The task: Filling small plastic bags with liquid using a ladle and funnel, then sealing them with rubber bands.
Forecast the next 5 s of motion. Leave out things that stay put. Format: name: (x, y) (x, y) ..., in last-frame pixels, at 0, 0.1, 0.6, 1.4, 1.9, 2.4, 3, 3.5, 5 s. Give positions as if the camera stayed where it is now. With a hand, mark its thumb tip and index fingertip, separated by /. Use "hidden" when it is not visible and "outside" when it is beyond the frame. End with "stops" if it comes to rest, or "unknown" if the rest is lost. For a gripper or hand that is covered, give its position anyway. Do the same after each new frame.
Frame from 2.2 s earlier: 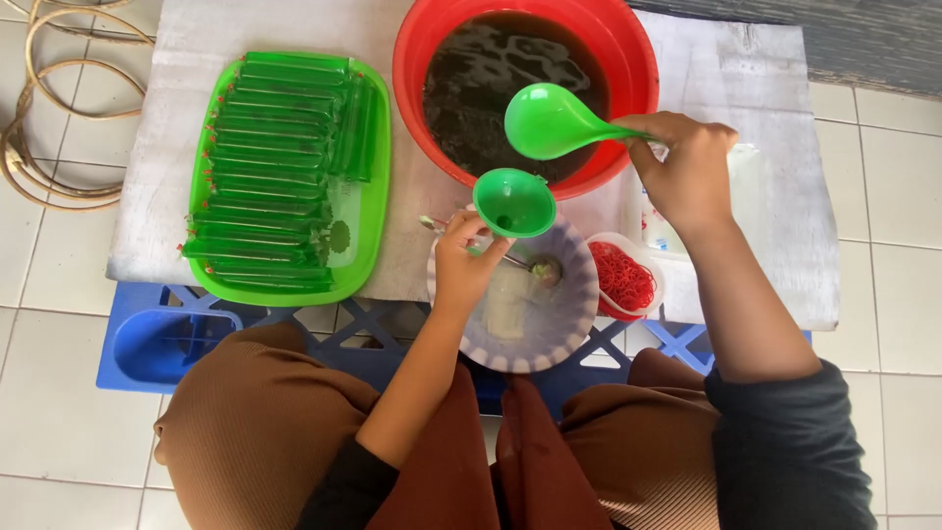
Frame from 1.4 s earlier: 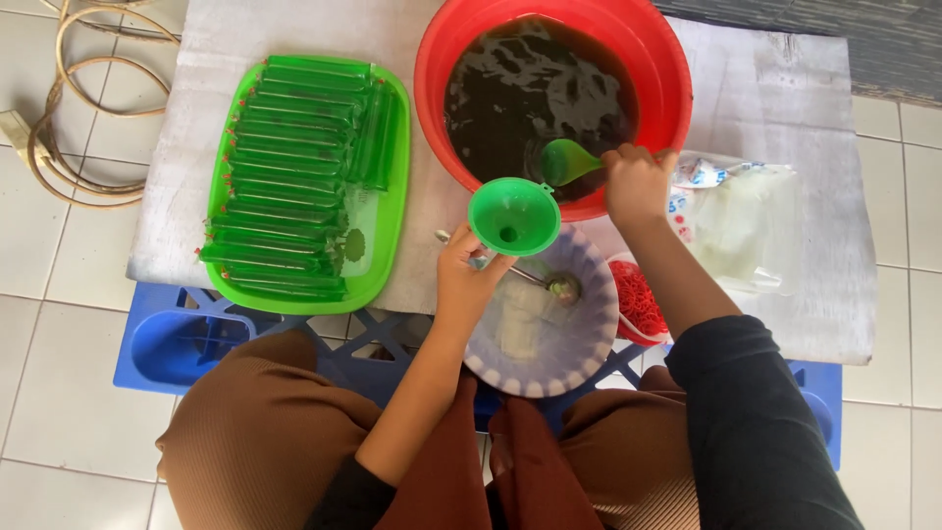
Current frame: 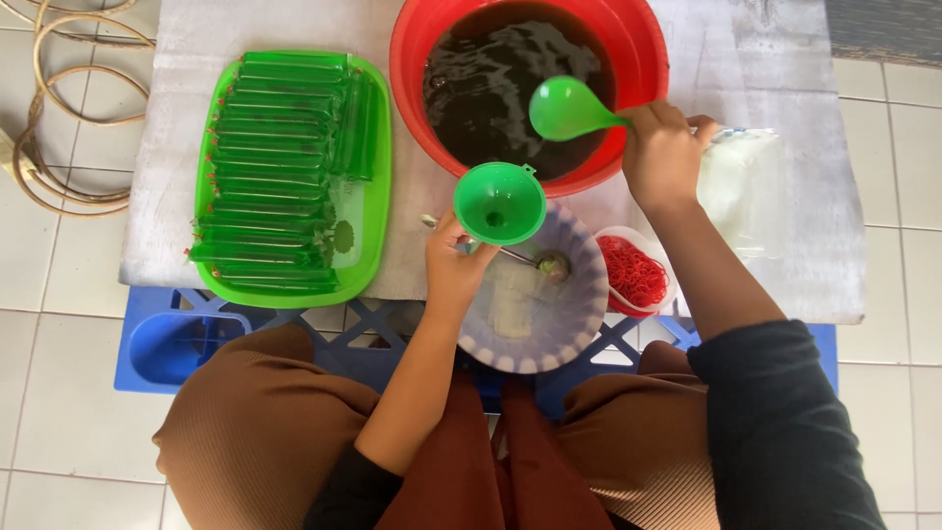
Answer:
green plastic ladle: (580, 112) (581, 127) (543, 127) (590, 113) (552, 144) (542, 109) (554, 183) (567, 138) (562, 143)
green plastic funnel: (499, 205) (495, 203) (499, 201) (513, 216) (500, 210) (507, 214) (511, 224) (490, 206) (491, 209)
left hand: (503, 234)/(498, 221) (503, 231)/(494, 223) (504, 231)/(498, 220) (515, 242)/(506, 237) (510, 232)/(498, 227) (511, 242)/(501, 234) (514, 243)/(503, 240) (505, 231)/(490, 226) (502, 233)/(488, 227)
right hand: (644, 128)/(617, 119) (644, 146)/(616, 126) (587, 137)/(577, 128) (663, 138)/(641, 123) (595, 150)/(582, 149) (598, 127)/(581, 118) (644, 174)/(616, 181) (609, 136)/(601, 137) (601, 141)/(597, 148)

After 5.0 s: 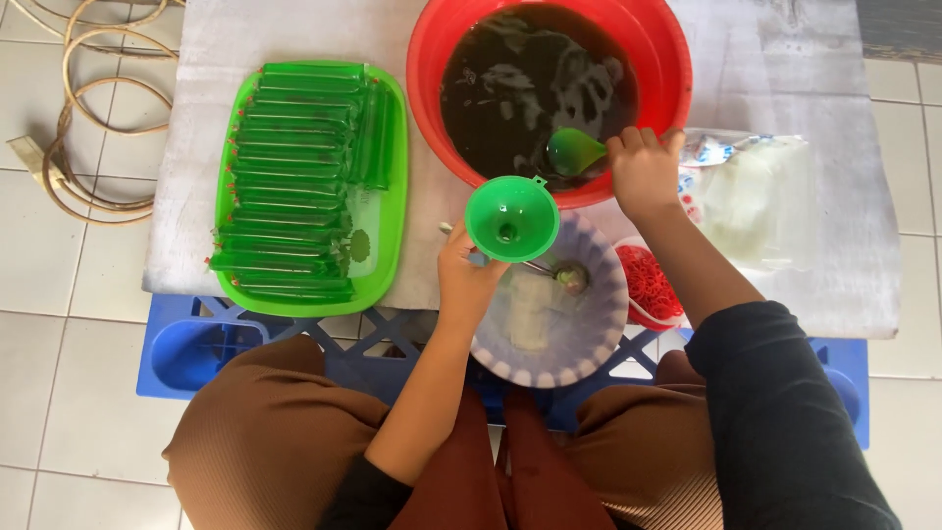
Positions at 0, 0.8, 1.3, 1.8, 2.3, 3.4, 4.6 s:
green plastic ladle: (583, 150) (576, 123) (602, 123) (561, 148) (564, 104) (573, 143) (590, 124)
right hand: (622, 148)/(618, 155) (654, 145)/(626, 133) (694, 142)/(667, 140) (606, 144)/(598, 147) (621, 130)/(610, 121) (615, 138)/(608, 144) (677, 136)/(653, 131)

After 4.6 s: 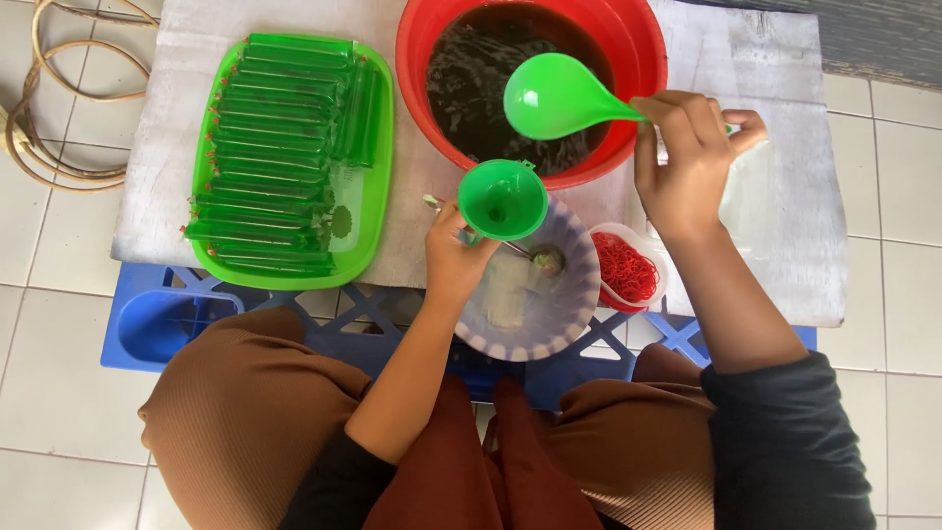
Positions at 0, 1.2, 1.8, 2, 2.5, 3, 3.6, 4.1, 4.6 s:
green plastic ladle: (574, 100) (566, 135) (584, 119) (568, 136) (529, 116) (560, 154) (585, 131) (539, 227) (538, 250)
green plastic funnel: (502, 200) (514, 203) (503, 208) (491, 201) (495, 196) (505, 210) (487, 195) (459, 179) (471, 188)
left hand: (508, 223)/(497, 222) (513, 228)/(501, 228) (505, 234)/(498, 217) (504, 222)/(490, 224) (503, 217)/(492, 218) (509, 230)/(497, 228) (493, 225)/(487, 213) (476, 205)/(467, 210) (484, 213)/(473, 215)
right hand: (653, 115)/(632, 108) (634, 153)/(618, 144) (652, 142)/(624, 129) (609, 134)/(602, 138) (574, 133)/(565, 127) (640, 169)/(622, 158) (653, 153)/(623, 140) (587, 209)/(577, 207) (561, 245)/(550, 233)

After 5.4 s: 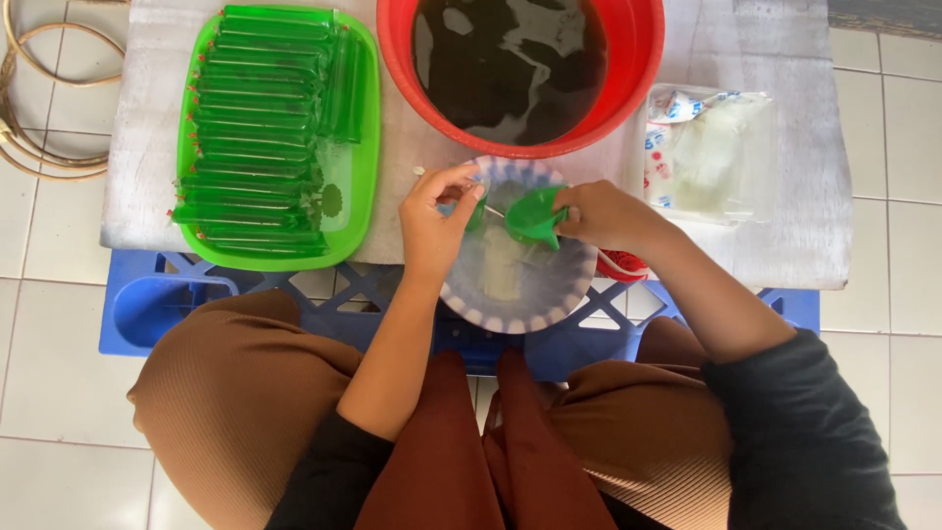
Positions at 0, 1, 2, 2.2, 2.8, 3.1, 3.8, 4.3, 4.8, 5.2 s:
green plastic funnel: (542, 215) (537, 259) stops
narrow clear plastic bag: (473, 213) (504, 187) (518, 157) (520, 158) (519, 171) (501, 172) (530, 224) (510, 213) (491, 203) (486, 222)
left hand: (481, 187)/(478, 171) (464, 179)/(496, 156) (510, 125)/(526, 141) (512, 124)/(528, 142) (520, 143)/(522, 126) (519, 154)/(522, 152) (532, 238)/(546, 212) (507, 215)/(504, 200) (510, 192)/(496, 186) (509, 179)/(494, 170)
right hand: (560, 225)/(548, 217) (518, 170)/(521, 169) (534, 115)/(535, 123) (535, 115)/(535, 123) (535, 146)/(534, 140) (526, 157)/(523, 151) (543, 217)/(535, 208) (511, 198)/(523, 185) (534, 141)/(509, 136) (475, 251)/(465, 233)

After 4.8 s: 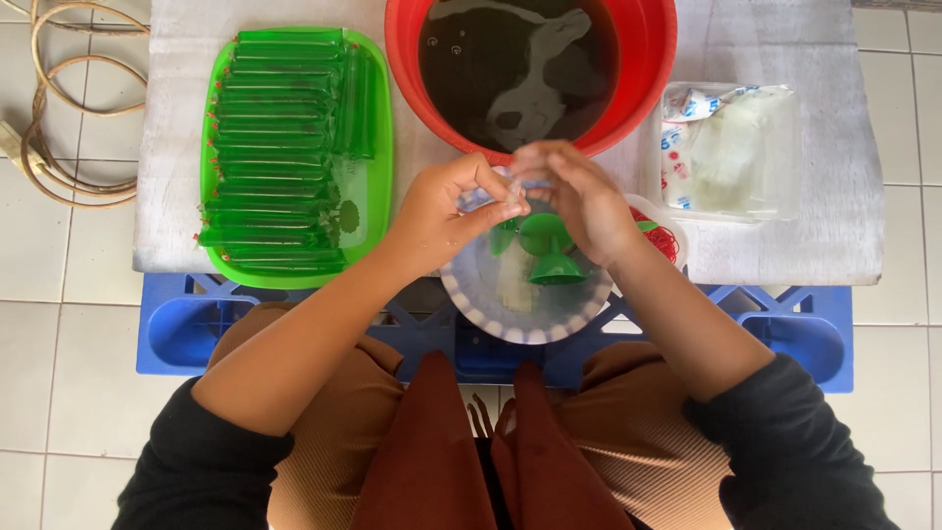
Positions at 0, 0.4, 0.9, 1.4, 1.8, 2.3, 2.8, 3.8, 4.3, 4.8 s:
narrow clear plastic bag: (508, 222) (503, 240) (510, 240) (510, 237) (521, 246) (524, 249) (516, 240) (505, 224) stops
left hand: (526, 212)/(512, 206) (525, 200)/(510, 191) (512, 143)/(498, 134) (533, 150)/(521, 141) (527, 159)/(518, 150) (529, 158)/(520, 152) (532, 151)/(525, 148) (517, 187)/(512, 187) (525, 190)/(519, 194) (520, 205)/(515, 204)
right hand: (549, 157)/(523, 151) (494, 268)/(483, 250) (525, 206)/(485, 213) (527, 195)/(483, 208) (507, 202)/(501, 222) (506, 198)/(504, 211) (524, 180)/(505, 194) (666, 244)/(652, 241) (622, 233)/(638, 231) (650, 226)/(650, 224)

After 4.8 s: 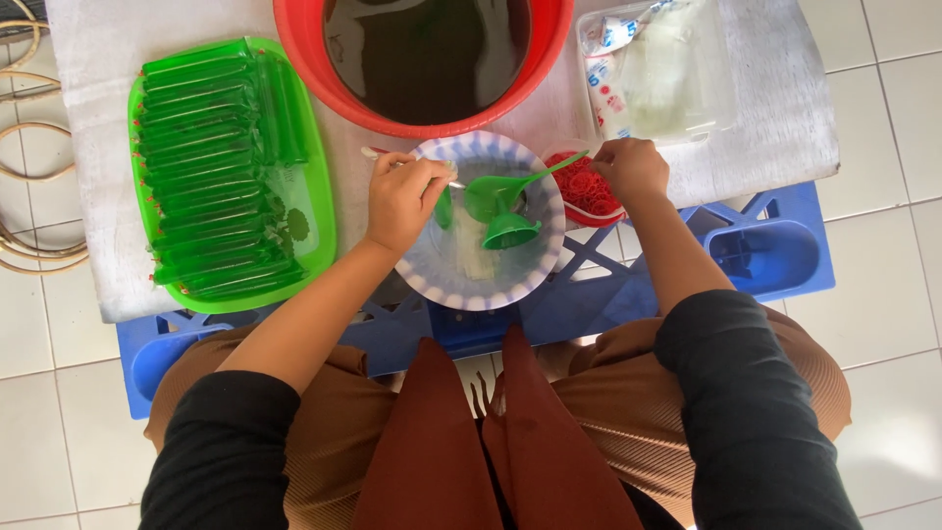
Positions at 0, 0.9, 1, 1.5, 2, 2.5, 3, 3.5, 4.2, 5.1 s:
narrow clear plastic bag: (443, 205) (440, 203) (441, 204) (438, 173) (433, 171) (428, 172) (430, 187) stops
red rubber band: (596, 165) (468, 169) (454, 164) (439, 124) (437, 121) (421, 137) (426, 142) (430, 147) (441, 148) (430, 147)
left hand: (451, 176)/(446, 176) (447, 163)/(442, 144) (441, 155)/(432, 137) (427, 105)/(420, 81) (435, 103)/(411, 66) (418, 141)/(429, 119) (437, 164)/(438, 155) (425, 144)/(416, 146) (442, 163)/(434, 158) (432, 156)/(425, 150)
right hand: (598, 169)/(599, 167) (471, 174)/(465, 158) (462, 174)/(456, 161) (431, 129)/(434, 126) (429, 120)/(434, 114) (421, 131)/(414, 129) (425, 159)/(419, 157) (440, 153)/(450, 115) (454, 136)/(459, 112) (445, 140)/(447, 129)

